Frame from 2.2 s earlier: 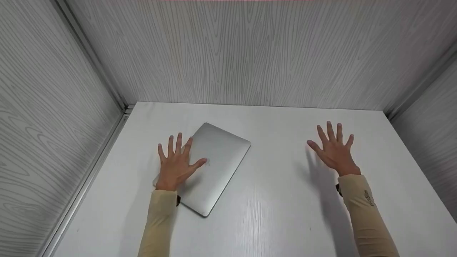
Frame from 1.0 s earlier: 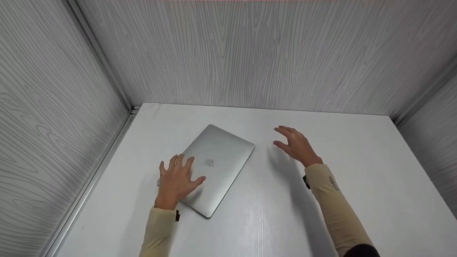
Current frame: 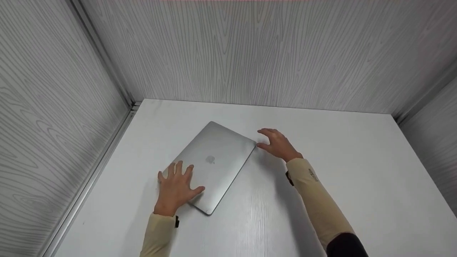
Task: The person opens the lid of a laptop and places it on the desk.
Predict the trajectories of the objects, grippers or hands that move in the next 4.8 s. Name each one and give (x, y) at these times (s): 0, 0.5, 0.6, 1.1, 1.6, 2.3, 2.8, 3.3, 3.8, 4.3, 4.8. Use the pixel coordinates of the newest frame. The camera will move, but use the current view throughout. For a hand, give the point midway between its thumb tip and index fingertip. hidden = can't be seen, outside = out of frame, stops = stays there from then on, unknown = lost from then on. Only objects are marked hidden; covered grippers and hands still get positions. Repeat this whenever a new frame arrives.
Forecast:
left hand: (195, 174) (195, 178) (195, 179) (195, 184) (197, 189) (195, 192) (193, 193) (194, 192) (194, 193) (195, 192) (198, 188)
right hand: (254, 136) (247, 141) (245, 143) (236, 146) (235, 148) unknown

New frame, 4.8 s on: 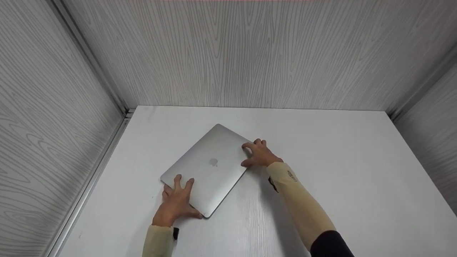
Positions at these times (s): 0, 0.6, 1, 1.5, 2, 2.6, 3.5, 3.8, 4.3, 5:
silver laptop: (213, 167) (218, 165) (221, 164) (223, 163) (224, 163) (223, 163) (225, 163) (227, 161) (231, 160) (237, 158)
left hand: (195, 194) (199, 191) (201, 188) (201, 188) (200, 192) (202, 191) (207, 193) (208, 191) (210, 188) (214, 185)
right hand: (238, 152) (245, 152) (248, 152) (250, 151) (250, 152) (250, 151) (252, 153) (254, 152) (259, 153) (265, 153)

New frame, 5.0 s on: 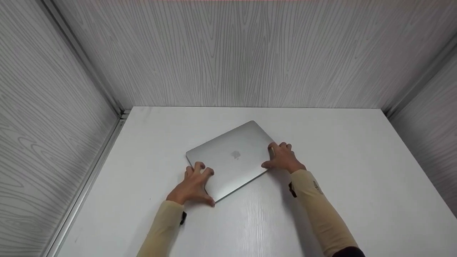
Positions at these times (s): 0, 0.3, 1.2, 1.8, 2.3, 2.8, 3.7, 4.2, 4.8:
silver laptop: (235, 158) (238, 158) (241, 158) (240, 157) (241, 157) (241, 157) (246, 156) (247, 155) (251, 156)
left hand: (212, 185) (213, 185) (212, 182) (213, 182) (213, 181) (213, 180) (220, 177) (220, 175) (223, 174)
right hand: (263, 153) (266, 153) (267, 153) (269, 158) (268, 158) (269, 157) (274, 159) (275, 160) (279, 163)

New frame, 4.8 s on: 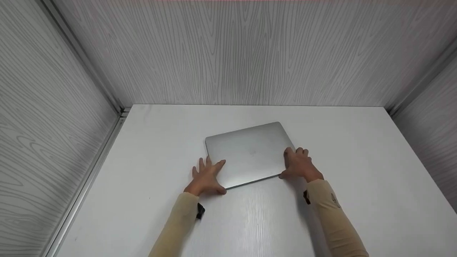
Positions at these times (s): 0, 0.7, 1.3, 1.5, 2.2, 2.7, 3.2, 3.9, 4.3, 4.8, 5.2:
silver laptop: (251, 154) (255, 156) (258, 157) (259, 157) (260, 159) stops
right hand: (279, 162) (283, 164) (285, 167) (286, 168) (286, 171) (287, 175) (287, 177) (284, 171) (285, 171) (281, 175) (271, 178)

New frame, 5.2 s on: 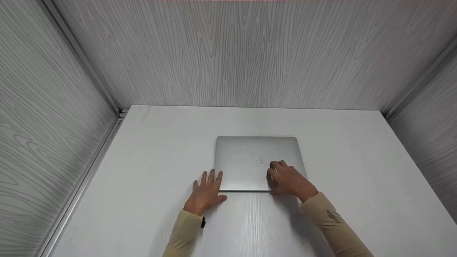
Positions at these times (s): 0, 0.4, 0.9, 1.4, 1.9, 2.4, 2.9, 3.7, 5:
right hand: (268, 180) (266, 177) (263, 172) (262, 175) (261, 176) (263, 176) (263, 175) (264, 171) (263, 164)

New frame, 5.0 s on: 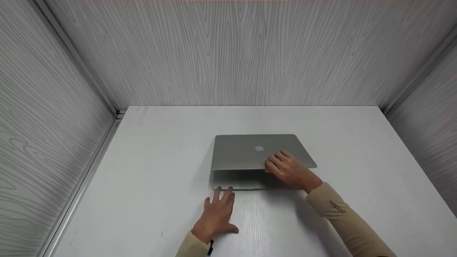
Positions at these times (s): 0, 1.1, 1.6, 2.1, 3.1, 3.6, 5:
right hand: (263, 162) (275, 159) (294, 159) (306, 160) (308, 144) (309, 140) (311, 120)

